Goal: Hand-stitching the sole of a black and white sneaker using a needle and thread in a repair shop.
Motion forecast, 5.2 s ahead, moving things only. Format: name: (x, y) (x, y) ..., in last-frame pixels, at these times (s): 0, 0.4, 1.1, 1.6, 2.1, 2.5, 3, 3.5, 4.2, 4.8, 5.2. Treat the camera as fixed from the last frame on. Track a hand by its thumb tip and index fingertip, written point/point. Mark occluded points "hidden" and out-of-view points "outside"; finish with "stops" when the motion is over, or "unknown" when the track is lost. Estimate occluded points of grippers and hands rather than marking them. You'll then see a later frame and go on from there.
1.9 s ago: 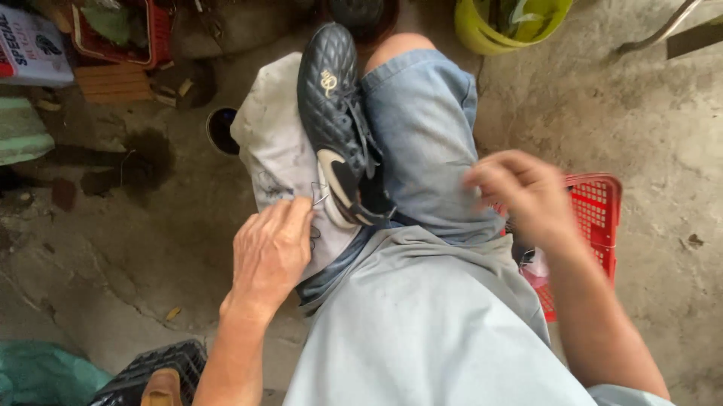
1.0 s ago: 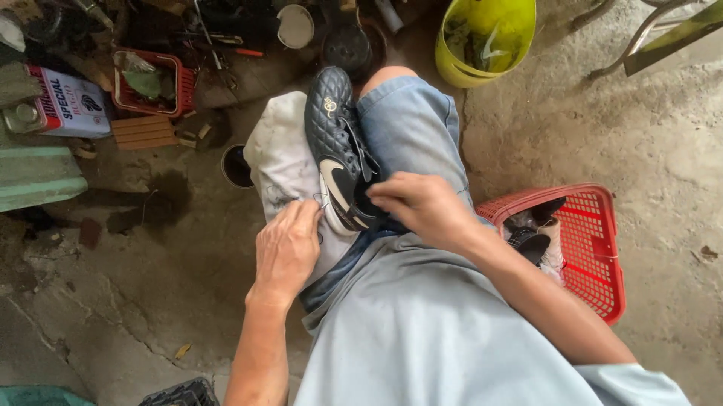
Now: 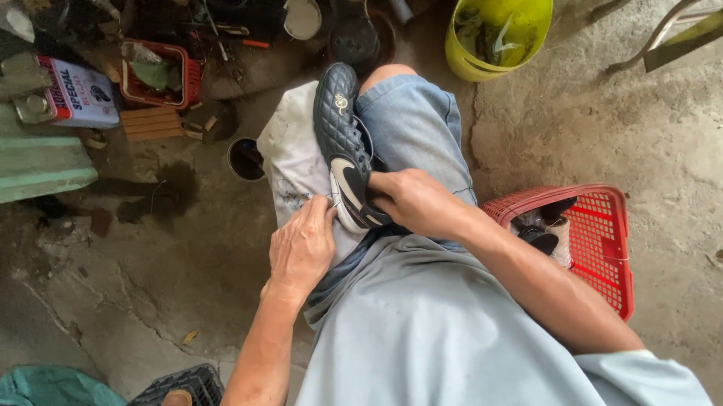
stitching awl needle: (333, 205) (329, 211) (309, 238) (338, 213) (340, 262) (315, 228) (313, 240) (309, 255) (324, 224) stops
thin black thread: (328, 201) (323, 200) (421, 181) (323, 203) (314, 228) (320, 211) (313, 220) (324, 211) (327, 216) stops
left hand: (333, 210)/(328, 218) (341, 218)/(313, 228) (346, 226)/(325, 240) (336, 219)/(338, 215) (346, 255)/(332, 285) (326, 227)/(305, 196) (336, 242)/(340, 234) (342, 242)/(318, 203) (321, 225)/(333, 218) (313, 228)/(327, 216) (319, 227)/(331, 219)
right hand: (379, 199)/(365, 195) (377, 198)/(368, 200) (460, 171)/(468, 166) (359, 228)/(365, 168) (353, 227)/(352, 174) (402, 203)/(400, 185) (426, 200)/(451, 215) (494, 189)/(516, 202) (402, 205)/(400, 198) stops

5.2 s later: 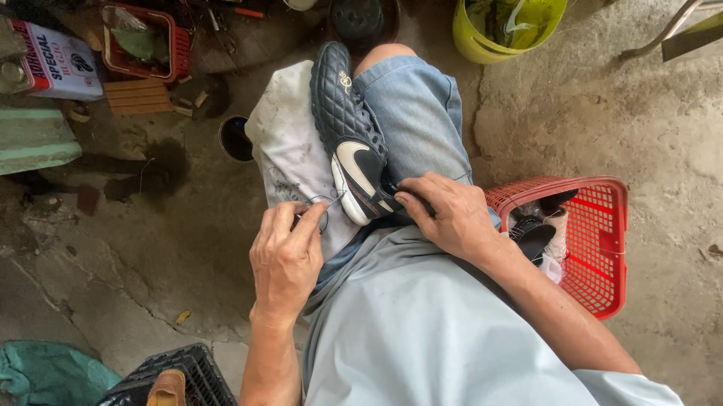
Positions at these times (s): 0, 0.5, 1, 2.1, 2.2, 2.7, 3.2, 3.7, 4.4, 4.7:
black and white sneaker: (350, 134) (349, 134) (350, 135) (353, 137) (356, 135) (333, 105) (327, 106) (334, 107) stops
stitching awl needle: (317, 211) (174, 276) (308, 219) hidden hidden hidden (305, 211) (250, 239) (307, 203) (309, 199)
thin black thread: (321, 208) (299, 204) (302, 189) (302, 205) stops
left hand: (312, 217)/(324, 209) (147, 314)/(207, 249) (327, 203)/(311, 161) (319, 240)/(326, 232) (268, 249)/(274, 239) (303, 261)/(298, 234) (311, 222)/(322, 203) (258, 240)/(226, 202) (308, 220)/(320, 199) (306, 216)/(324, 193)
right hand: (401, 196)/(399, 187) (399, 195)/(404, 190) (401, 187)/(418, 196) (397, 221)/(403, 187) (385, 221)/(393, 189) (358, 188)/(372, 171) (408, 157)/(406, 144) (363, 197)/(375, 163) (344, 189)/(357, 192) (347, 190)/(363, 196)

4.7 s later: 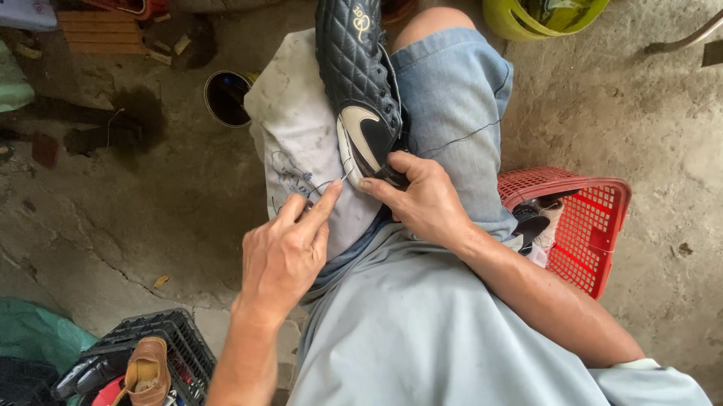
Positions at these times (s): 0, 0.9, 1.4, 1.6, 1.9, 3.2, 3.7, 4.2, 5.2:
black and white sneaker: (361, 88) (363, 81) (355, 112) (355, 112) (355, 112) (367, 69) (376, 69) (384, 70) (378, 106)
stitching awl needle: (324, 195) (337, 180) (311, 196) (318, 194) hidden hidden hidden hidden (338, 257)
thin black thread: (307, 187) (307, 187) (310, 198) (316, 200) hidden hidden hidden hidden (318, 203)
left hand: (320, 215)/(341, 190) (335, 189)/(361, 166) (300, 209)/(303, 208) (303, 210)/(312, 205) (318, 210)/(324, 208) unknown
right hand: (365, 185)/(383, 194) (368, 178)/(389, 192) (547, 143)/(563, 120) (434, 179)/(427, 175) (477, 248)/(466, 249) (374, 156)/(361, 143) (420, 136)/(414, 133) (389, 176)/(406, 182) (373, 208)/(384, 148)

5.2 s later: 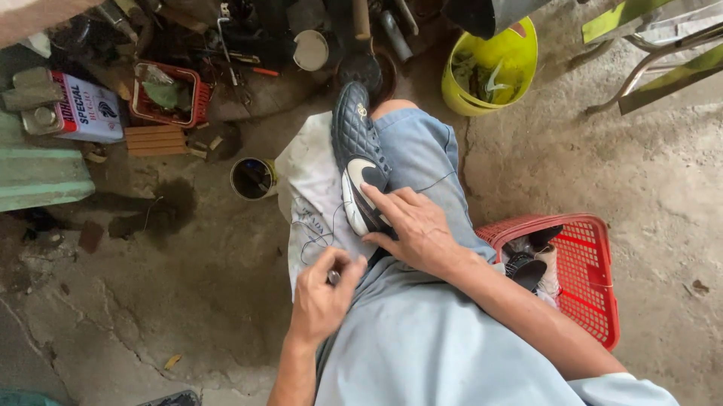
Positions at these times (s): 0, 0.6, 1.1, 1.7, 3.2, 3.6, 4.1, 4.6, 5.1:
black and white sneaker: (360, 159) (361, 160) (362, 160) (362, 160) (356, 154) (355, 152) (354, 148) (345, 163) (345, 163)
stitching awl needle: (334, 275) (325, 247) (169, 320) (341, 240) (340, 237) (340, 233) (341, 225) (326, 229) hidden
thin black thread: (317, 235) (328, 228) (300, 241) (431, 208) (316, 224) (316, 224) (316, 224) (310, 220) hidden
left hand: (361, 262)/(350, 273) (339, 240)/(322, 222) (175, 294)/(189, 307) (351, 230)/(355, 223) (330, 266)/(339, 236) (326, 254)/(346, 231) (337, 239)/(357, 217) (318, 243)/(319, 237) (326, 235)/(320, 237)
right hand: (363, 237)/(366, 186) (404, 198)/(398, 181) (463, 197)/(476, 203) (502, 167)/(495, 187) (354, 225)/(371, 227) (359, 230)/(372, 235) (363, 223)/(374, 230) (479, 181)/(492, 171) (408, 242)/(409, 240)

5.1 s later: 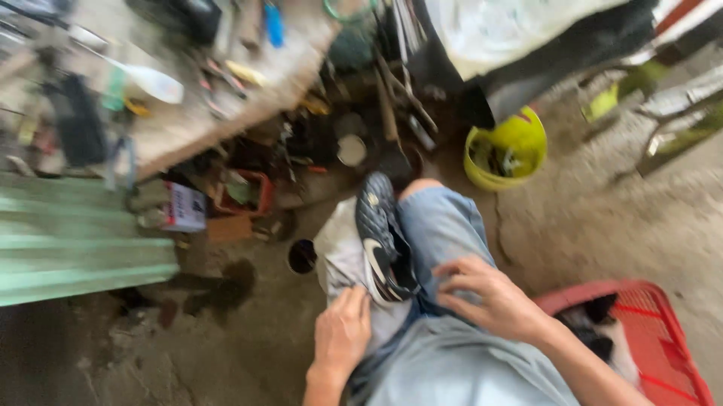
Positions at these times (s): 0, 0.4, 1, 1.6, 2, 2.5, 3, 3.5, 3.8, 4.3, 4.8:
stitching awl needle: hidden hidden hidden hidden (376, 297) (351, 333) (374, 316) (390, 310) (381, 310) (364, 304) (377, 300)
thin black thread: hidden hidden hidden hidden hidden (355, 304) (360, 294) (495, 237) (496, 239) (353, 285) (349, 288)
left hand: (369, 300)/(363, 302) (368, 296)/(365, 300) (369, 295)/(363, 299) (372, 293)/(364, 299) (387, 297)/(366, 308) (385, 327)/(351, 340) (389, 312)/(386, 315) (408, 300)/(383, 325) (402, 301)/(378, 325) (381, 294)/(381, 310) (406, 296)/(375, 299)
right hand: (440, 300)/(442, 300) (404, 278)/(396, 276) (404, 285)/(392, 281) (412, 282)/(400, 285) (414, 282)/(405, 289) (416, 276)/(424, 272) (441, 268)/(449, 273) (516, 179)/(532, 193) (517, 192)/(520, 205) (419, 270)/(409, 260) (413, 273)/(415, 271)

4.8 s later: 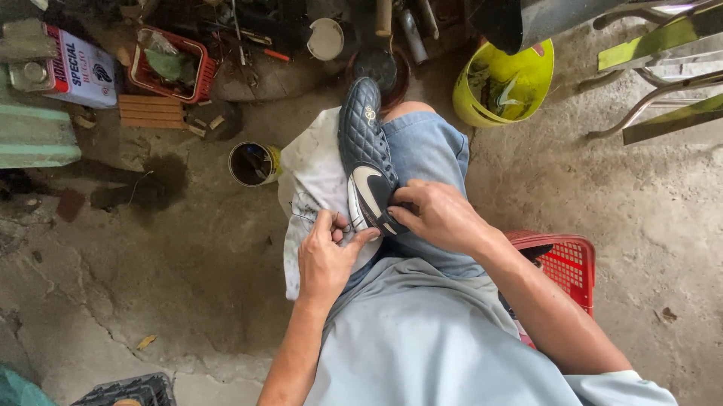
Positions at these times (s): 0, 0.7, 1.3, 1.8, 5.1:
left hand: (378, 233)/(341, 230) (379, 232)/(344, 230) (375, 232)/(341, 231) (376, 233)/(340, 233) (278, 193)/(261, 174)
right hand: (392, 210)/(393, 208) (406, 198)/(409, 215) (392, 214)/(379, 201) (391, 214)/(404, 220) (379, 231)/(398, 223)

